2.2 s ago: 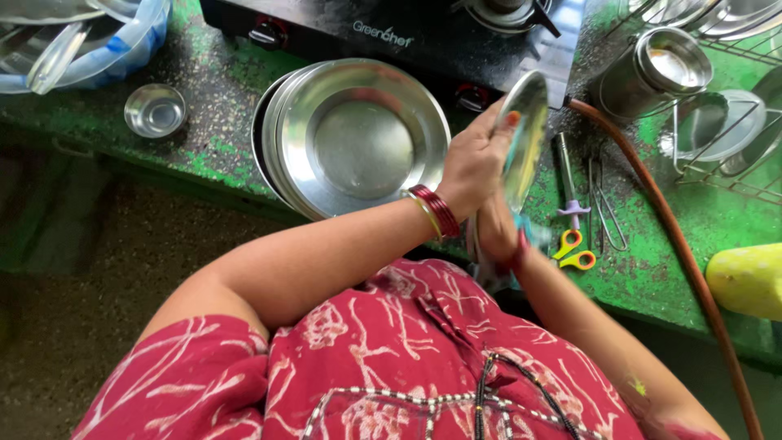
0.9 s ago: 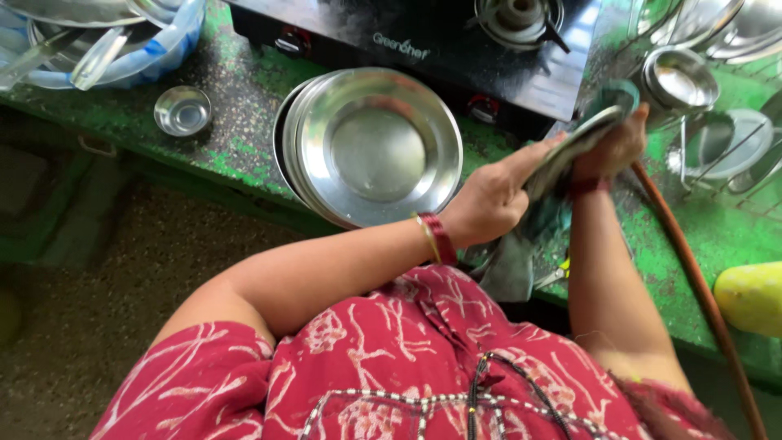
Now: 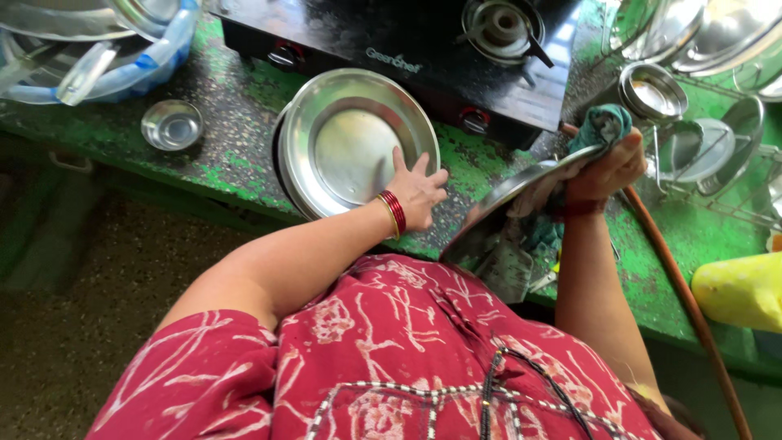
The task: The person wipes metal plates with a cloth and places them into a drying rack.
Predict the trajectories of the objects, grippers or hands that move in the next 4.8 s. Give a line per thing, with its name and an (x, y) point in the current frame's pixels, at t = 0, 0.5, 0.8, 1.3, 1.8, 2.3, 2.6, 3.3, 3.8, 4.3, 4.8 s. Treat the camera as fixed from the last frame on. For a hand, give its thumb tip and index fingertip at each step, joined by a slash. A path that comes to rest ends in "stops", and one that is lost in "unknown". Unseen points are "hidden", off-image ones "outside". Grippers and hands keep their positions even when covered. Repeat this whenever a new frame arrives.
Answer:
steel plate with scalloped rim: (507, 205) (503, 199) (498, 208) (491, 202) (493, 205) (480, 215) (481, 227) (459, 220) (505, 184) (507, 184) (507, 176)
teal and grey cloth: (550, 208) (548, 193) (544, 200) (538, 193) (539, 196) (533, 206) (530, 208) (496, 125) (484, 177) (477, 191) (479, 195)
stack of steel plates: (357, 147) (329, 138) (321, 142) (319, 131) stops
left hand: (425, 218)/(436, 197) (415, 178)/(422, 156) (421, 161)/(420, 136) (429, 147)/(419, 104) (430, 141)/(419, 103) (545, 188)/(538, 163) (532, 179)/(544, 162) (483, 169)/(499, 150) (493, 147)/(505, 129) (492, 148)/(502, 132) (493, 142)/(498, 125)
right hand: (643, 135)/(603, 130) (625, 114)/(608, 132) (610, 120)/(598, 131) (600, 116)/(592, 131) (602, 117)/(593, 132) (585, 125)/(578, 134) (577, 129)/(568, 133) (508, 142)/(521, 114) (449, 204)/(463, 171) (464, 213)/(466, 190) (464, 231)/(470, 199)

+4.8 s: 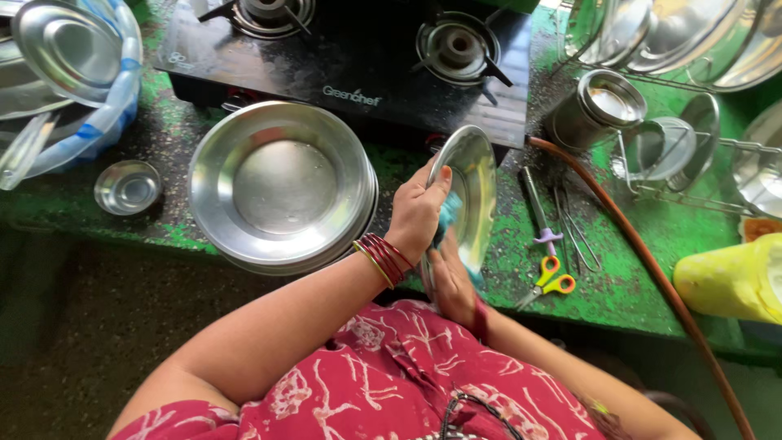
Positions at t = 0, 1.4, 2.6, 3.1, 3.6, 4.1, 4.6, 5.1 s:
steel plate with scalloped rim: (467, 205) (447, 223) (431, 213) (428, 208) (429, 209) (431, 224) (421, 223) (422, 219)
teal and grey cloth: (447, 220) (478, 168) (458, 205) (455, 180) (455, 162) (455, 165) (463, 187) (463, 190)
left hand: (448, 174)/(452, 155) (438, 183)/(438, 160) (417, 170)/(416, 153) (421, 176)/(413, 144) (423, 179)/(414, 145) (425, 182)/(418, 150) (406, 187)/(392, 156) (410, 194)/(396, 160)
right hand: (437, 258)/(440, 225) (457, 189)/(481, 167) (444, 225)/(451, 196) (441, 202)/(456, 175) (442, 180)/(463, 154) (428, 186)/(443, 156) (442, 210)/(454, 180) (444, 210)/(459, 180)

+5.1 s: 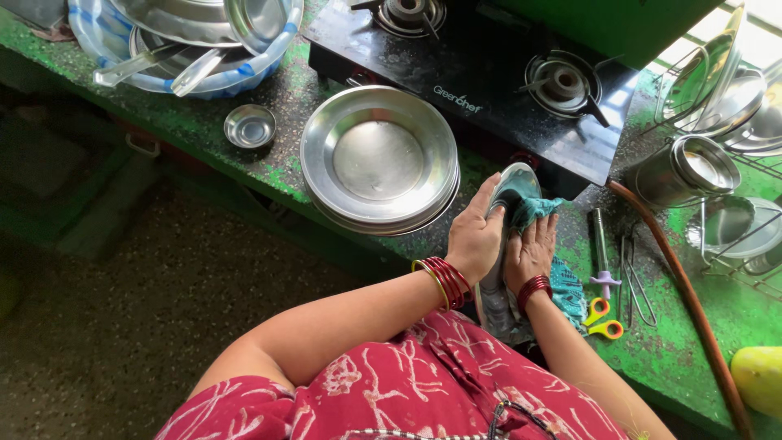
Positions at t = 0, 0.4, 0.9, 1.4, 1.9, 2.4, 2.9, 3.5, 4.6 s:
teal and grey cloth: (538, 220) (538, 221) (533, 218) (531, 220) (523, 222) (527, 222) (520, 246) (510, 260) (498, 249)
left hand: (502, 208)/(495, 173) (502, 209)/(497, 174) (498, 207)/(492, 173) (494, 206)/(485, 173) (494, 194)/(485, 171) (506, 195)/(503, 168) (499, 198)/(496, 172) (504, 199)/(500, 173) (499, 188)/(500, 165)
right hand: (514, 234)/(535, 210) (515, 235)/(536, 210) (513, 235)/(533, 209) (511, 235)/(531, 209) (503, 246)/(518, 218) (485, 216)/(507, 188) (488, 226)/(490, 205) (487, 266)/(474, 239) (486, 291)/(475, 258)

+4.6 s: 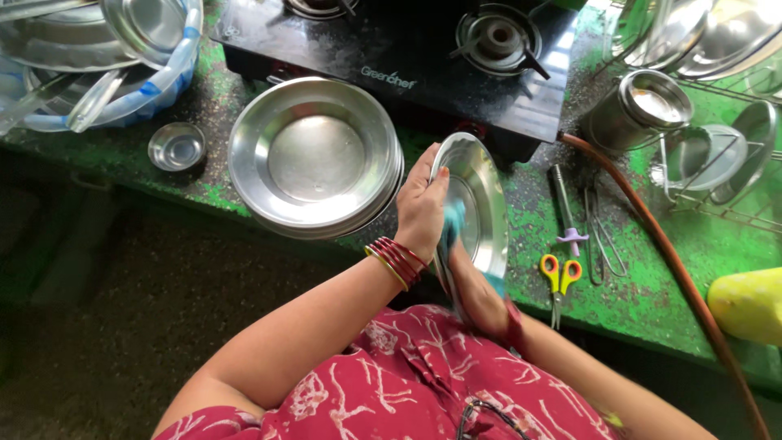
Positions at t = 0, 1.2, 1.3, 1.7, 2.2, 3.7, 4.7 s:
steel plate with scalloped rim: (472, 220) (470, 222) (475, 222) (478, 223) (474, 223) (470, 225) (458, 247)
teal and grey cloth: (457, 232) (460, 237) (465, 234) (455, 229) (483, 271) (467, 248) (508, 243)
yellow-handled scissors: (560, 284) (560, 284) (560, 284) (560, 284) (556, 264) (595, 268) (595, 268)
left hand: (445, 172)/(443, 148) (446, 173)/(442, 150) (464, 186)/(449, 150) (453, 194)/(446, 144) (444, 200)/(440, 147) (432, 191)/(425, 160) (415, 210)/(409, 184)
right hand: (451, 278)/(436, 245) (454, 262)/(459, 234) (451, 254)/(446, 221) (465, 234)/(453, 205) (552, 293)/(546, 262) (453, 269)/(458, 247) (458, 212)/(469, 179)

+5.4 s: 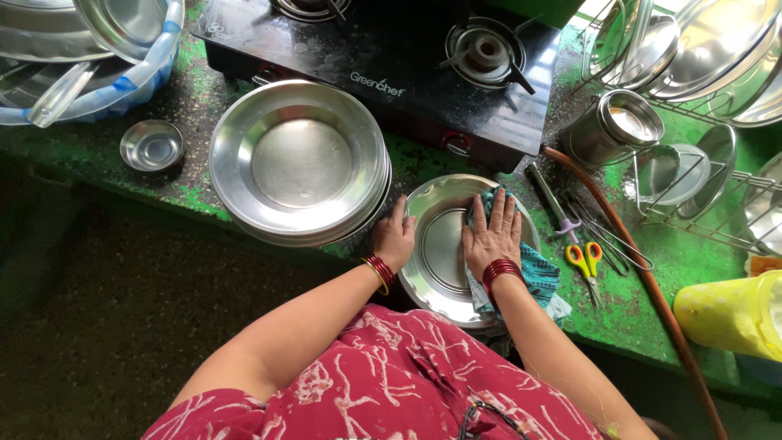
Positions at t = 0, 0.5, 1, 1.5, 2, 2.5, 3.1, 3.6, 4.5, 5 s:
steel plate with scalloped rim: (468, 251) (473, 253) (472, 250) (473, 251) (477, 248) (478, 247) (477, 238) stops
teal and grey cloth: (513, 259) (495, 262) (538, 248) (553, 281) (515, 284) (521, 281) (487, 282) (510, 286) (505, 284) (561, 246)
right hand: (466, 228)/(479, 196) (424, 235)/(431, 197) (472, 227)/(478, 191) (496, 278)/(486, 243) (432, 285)/(423, 248) (459, 289)/(440, 267) (471, 281)/(462, 243) (492, 268)/(493, 246) (519, 235)/(509, 220) unknown

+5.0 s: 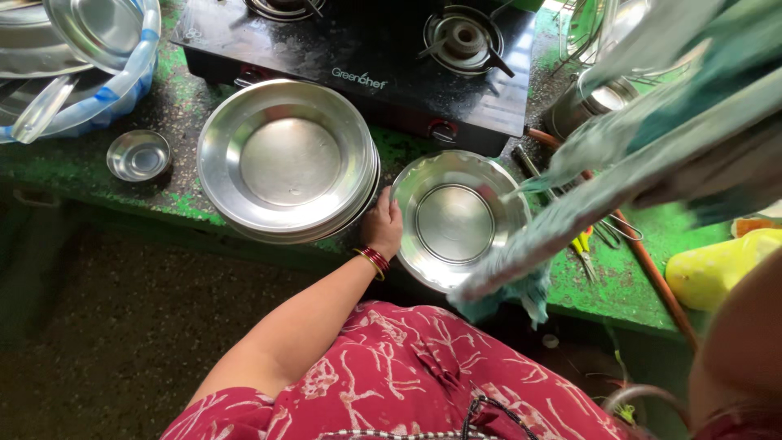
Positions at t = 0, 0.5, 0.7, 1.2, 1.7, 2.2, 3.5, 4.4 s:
teal and grey cloth: (541, 225) (618, 158) (465, 233) (455, 206) (444, 255) (505, 225) (494, 235) (426, 232)

